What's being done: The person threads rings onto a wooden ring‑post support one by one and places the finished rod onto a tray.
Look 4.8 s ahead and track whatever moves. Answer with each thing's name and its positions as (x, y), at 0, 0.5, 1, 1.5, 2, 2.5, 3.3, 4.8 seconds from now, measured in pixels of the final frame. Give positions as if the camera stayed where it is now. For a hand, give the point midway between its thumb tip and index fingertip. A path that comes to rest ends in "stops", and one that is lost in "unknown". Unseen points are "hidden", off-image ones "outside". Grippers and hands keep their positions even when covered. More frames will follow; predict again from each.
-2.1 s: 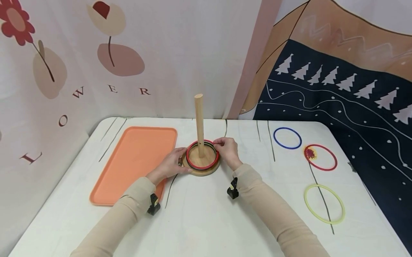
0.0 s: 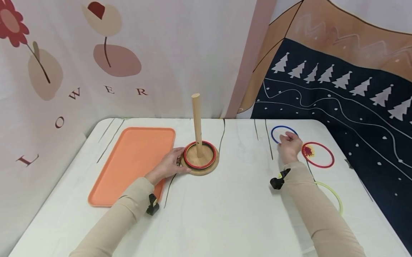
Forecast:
right hand: (278, 134) (291, 141) (293, 144) (291, 143) (290, 144) (288, 144) (287, 144) (290, 142)

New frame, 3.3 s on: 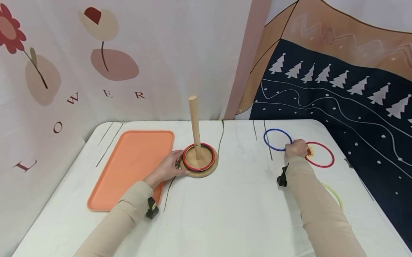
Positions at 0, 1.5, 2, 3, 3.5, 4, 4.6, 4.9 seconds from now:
blue ring: (278, 140) (280, 136) (258, 121) (200, 121) (198, 151) (198, 155) stops
right hand: (286, 145) (289, 142) (267, 125) (209, 117) (205, 143) stops

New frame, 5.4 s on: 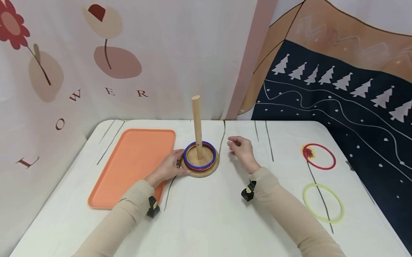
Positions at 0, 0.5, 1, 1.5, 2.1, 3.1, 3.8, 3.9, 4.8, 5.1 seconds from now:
yellow ring: (323, 203) (323, 203) (323, 203) (323, 203) (323, 202) (289, 172) (236, 123) (227, 117) (205, 142) (201, 151)
right hand: (223, 141) (255, 143) (292, 158) (309, 176) (311, 184) (290, 157) (242, 108) (235, 102) (210, 129) (206, 139)

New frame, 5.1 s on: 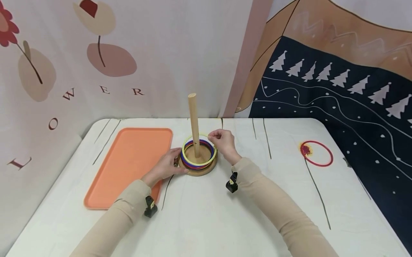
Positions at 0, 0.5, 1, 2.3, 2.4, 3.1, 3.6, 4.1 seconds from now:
right hand: (203, 137) (201, 140) (201, 141) (265, 131) (273, 132) (327, 149) (329, 156) (328, 158)

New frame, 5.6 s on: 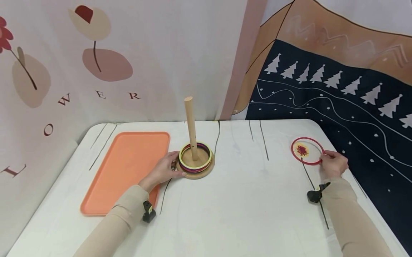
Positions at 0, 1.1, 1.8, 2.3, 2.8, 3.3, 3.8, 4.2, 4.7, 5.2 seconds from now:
red ring: (308, 151) (230, 109) (195, 116) (197, 143) (195, 152) stops
right hand: (319, 154) (238, 102) (205, 106) (203, 132) (200, 140) (200, 142) (199, 142) (200, 143) (200, 143) (202, 135)

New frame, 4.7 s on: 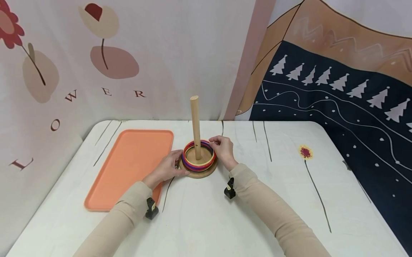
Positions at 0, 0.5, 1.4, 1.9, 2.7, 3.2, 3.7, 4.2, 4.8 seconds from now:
wooden ring post: (198, 147) (198, 147) (197, 148) (197, 147) (200, 145) (216, 137) (227, 132) (228, 140) (231, 140)
orange tray: (131, 168) (131, 168) (131, 168) (131, 168) (137, 170) (160, 165) (195, 160) (225, 161) (230, 161)
blue ring: (198, 157) (198, 157) (198, 157) (198, 157) (200, 155) (215, 147) (225, 143) (226, 149) (229, 149)
yellow ring: (199, 154) (199, 154) (199, 154) (199, 154) (201, 152) (217, 144) (226, 140) (228, 146) (231, 146)
red ring: (199, 153) (199, 154) (199, 153) (199, 153) (202, 151) (217, 143) (227, 139) (229, 145) (231, 146)
left hand: (180, 161) (179, 161) (115, 155) (100, 166) (98, 174) (123, 168) (159, 161) (190, 161) (194, 161)
right hand: (204, 142) (206, 134) (191, 135) (190, 136) (194, 134) (211, 124) (223, 119) (225, 126) (227, 126)

